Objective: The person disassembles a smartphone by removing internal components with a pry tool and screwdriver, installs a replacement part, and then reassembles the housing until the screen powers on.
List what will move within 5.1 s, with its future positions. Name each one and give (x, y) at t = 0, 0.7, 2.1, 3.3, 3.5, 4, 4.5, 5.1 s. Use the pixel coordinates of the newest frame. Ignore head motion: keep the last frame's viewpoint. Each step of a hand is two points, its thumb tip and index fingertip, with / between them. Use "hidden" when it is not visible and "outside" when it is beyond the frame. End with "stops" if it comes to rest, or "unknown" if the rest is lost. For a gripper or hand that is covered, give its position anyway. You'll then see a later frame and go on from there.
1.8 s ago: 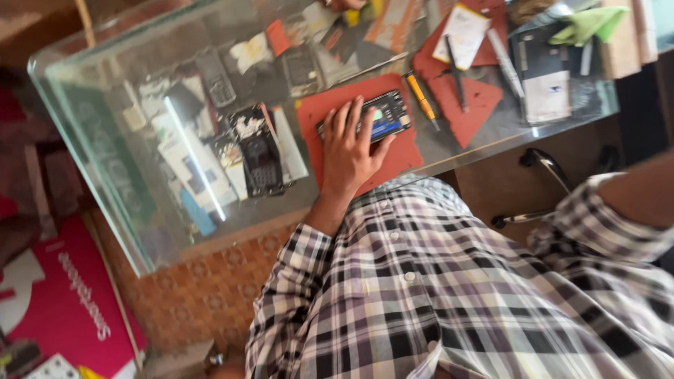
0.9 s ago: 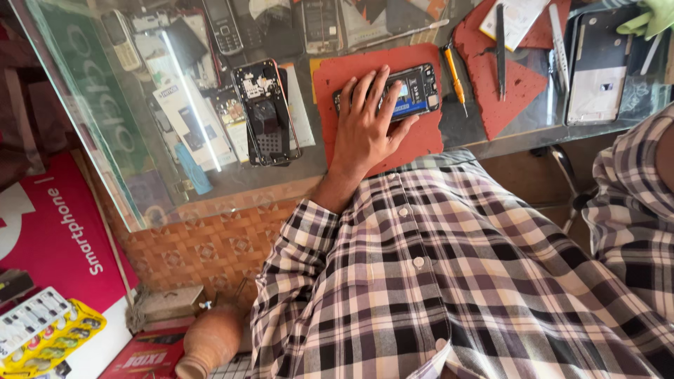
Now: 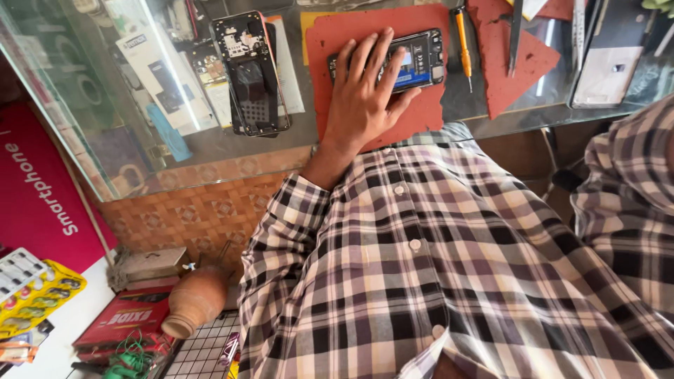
black phone midframe with copper rim: (251, 74) (244, 74) (337, 53) (244, 84) stops
left hand: (417, 92)/(400, 52) (307, 72)/(302, 58) (365, 101)/(301, 46) (334, 85)/(309, 79) (343, 75)/(322, 84) (338, 74)/(329, 83) (384, 100)/(377, 88) (345, 87)/(341, 74)
right hand: (530, 102)/(539, 90) (472, 54)/(483, 36) (396, 88)/(395, 61) (359, 65)/(365, 63) (393, 61)/(400, 61) (406, 70)/(410, 68) (399, 89)/(389, 56) (394, 90)/(395, 86)

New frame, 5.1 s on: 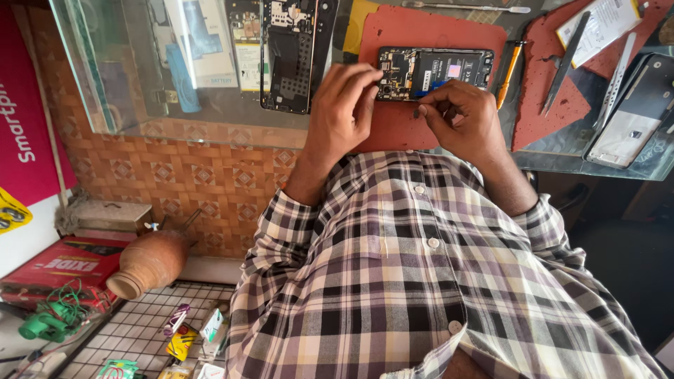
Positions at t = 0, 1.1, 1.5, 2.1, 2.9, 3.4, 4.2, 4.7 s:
left hand: (378, 90)/(379, 76) (404, 77)/(396, 62) (405, 79)/(395, 63) (404, 80)/(395, 63) (406, 82)/(396, 63) (402, 84)/(395, 65) (402, 84)/(395, 64) (400, 79)/(393, 62)
right hand: (423, 107)/(426, 103) (428, 94)/(435, 98) (422, 97)/(431, 103) (421, 96)/(431, 104) (423, 98)/(432, 103) (424, 98)/(433, 106) (423, 100)/(432, 107) (425, 104)/(432, 103)

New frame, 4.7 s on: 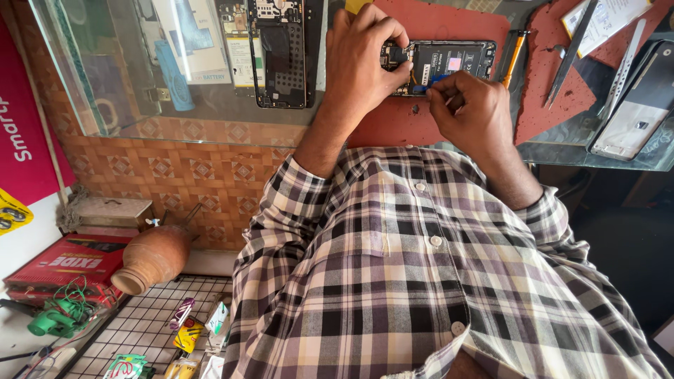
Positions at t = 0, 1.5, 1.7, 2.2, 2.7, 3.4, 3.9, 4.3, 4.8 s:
opened smartphone with exposed battery: (438, 67) (443, 71) (445, 63) (424, 68) (430, 87) (427, 88) (429, 90) (429, 90) (428, 77)
left hand: (407, 63)/(399, 45) (418, 102)/(419, 40) (422, 92)/(407, 22) (423, 50)/(410, 24) (433, 69)/(416, 32) (440, 74)/(420, 28) (445, 74)/(423, 27) (449, 77)/(425, 32) (449, 73)/(418, 32)
right hand: (432, 91)/(440, 90) (441, 102)/(436, 76) (464, 74)/(453, 58) (436, 99)/(440, 68) (462, 98)/(456, 94) (458, 104)/(461, 105) (462, 109)/(467, 109) (466, 104)/(472, 108) (467, 96)/(470, 96)

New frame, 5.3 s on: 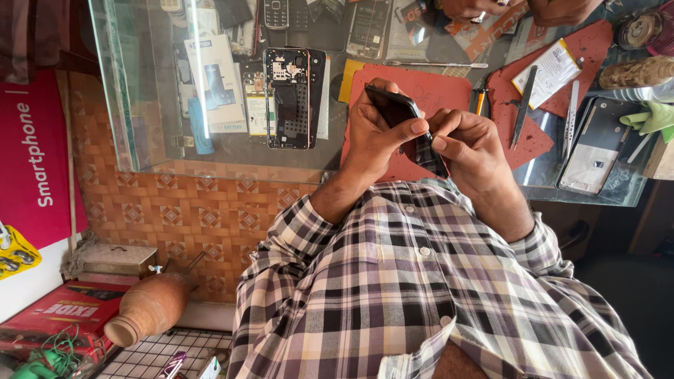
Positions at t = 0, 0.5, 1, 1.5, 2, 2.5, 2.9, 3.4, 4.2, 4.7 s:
left hand: (422, 124)/(398, 91) (425, 126)/(399, 96) (432, 142)/(400, 112) (426, 134)/(396, 102) (423, 137)/(392, 106) (424, 140)/(395, 110) (426, 144)/(397, 112) (425, 146)/(396, 114) (421, 142)/(393, 115) (420, 144)/(393, 117)
right hand: (436, 142)/(441, 141) (437, 143)/(440, 144) (452, 136)/(441, 139) (455, 130)/(444, 135) (443, 146)/(441, 145) (441, 150)/(444, 152) (439, 152)/(443, 157) stops

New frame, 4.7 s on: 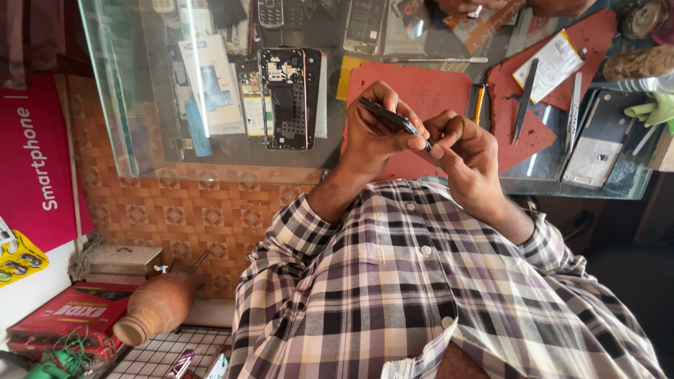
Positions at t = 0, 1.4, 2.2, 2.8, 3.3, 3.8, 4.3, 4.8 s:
opened smartphone with exposed battery: (400, 124) (400, 128) (402, 128) (417, 105) (414, 105) (441, 77) (481, 74) (424, 105)
left hand: (419, 140)/(391, 113) (418, 142)/(391, 115) (420, 137)/(394, 111) (344, 77)/(399, 71) (393, 140)/(383, 90) (392, 125)/(380, 108) (402, 147)/(393, 103) (377, 130)/(365, 96)
right hand: (434, 148)/(441, 154) (434, 151)/(443, 156) (439, 148)/(442, 151) (430, 129)/(436, 102) (426, 118)/(414, 108) (463, 98)/(459, 81) (497, 94)/(498, 79) (440, 110)/(432, 106)

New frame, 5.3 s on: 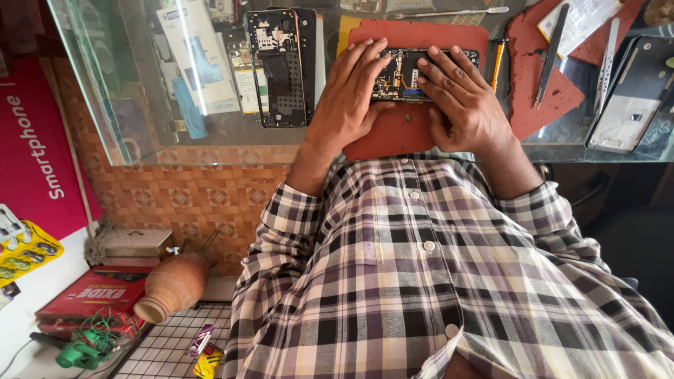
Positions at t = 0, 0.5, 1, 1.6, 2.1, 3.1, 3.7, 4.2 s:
left hand: (393, 104)/(387, 54) (393, 102)/(390, 51) (404, 100)/(391, 45) (402, 99)/(393, 49) (397, 96)/(389, 49) (405, 96)/(397, 64) (399, 95)/(395, 70) (401, 92)/(394, 75)
right hand: (436, 104)/(421, 81) (416, 110)/(426, 93) (417, 97)/(428, 99) (415, 101)/(424, 95) (417, 98)/(427, 78) (414, 103)/(422, 76) (413, 101)/(426, 68) (413, 102)/(426, 70)

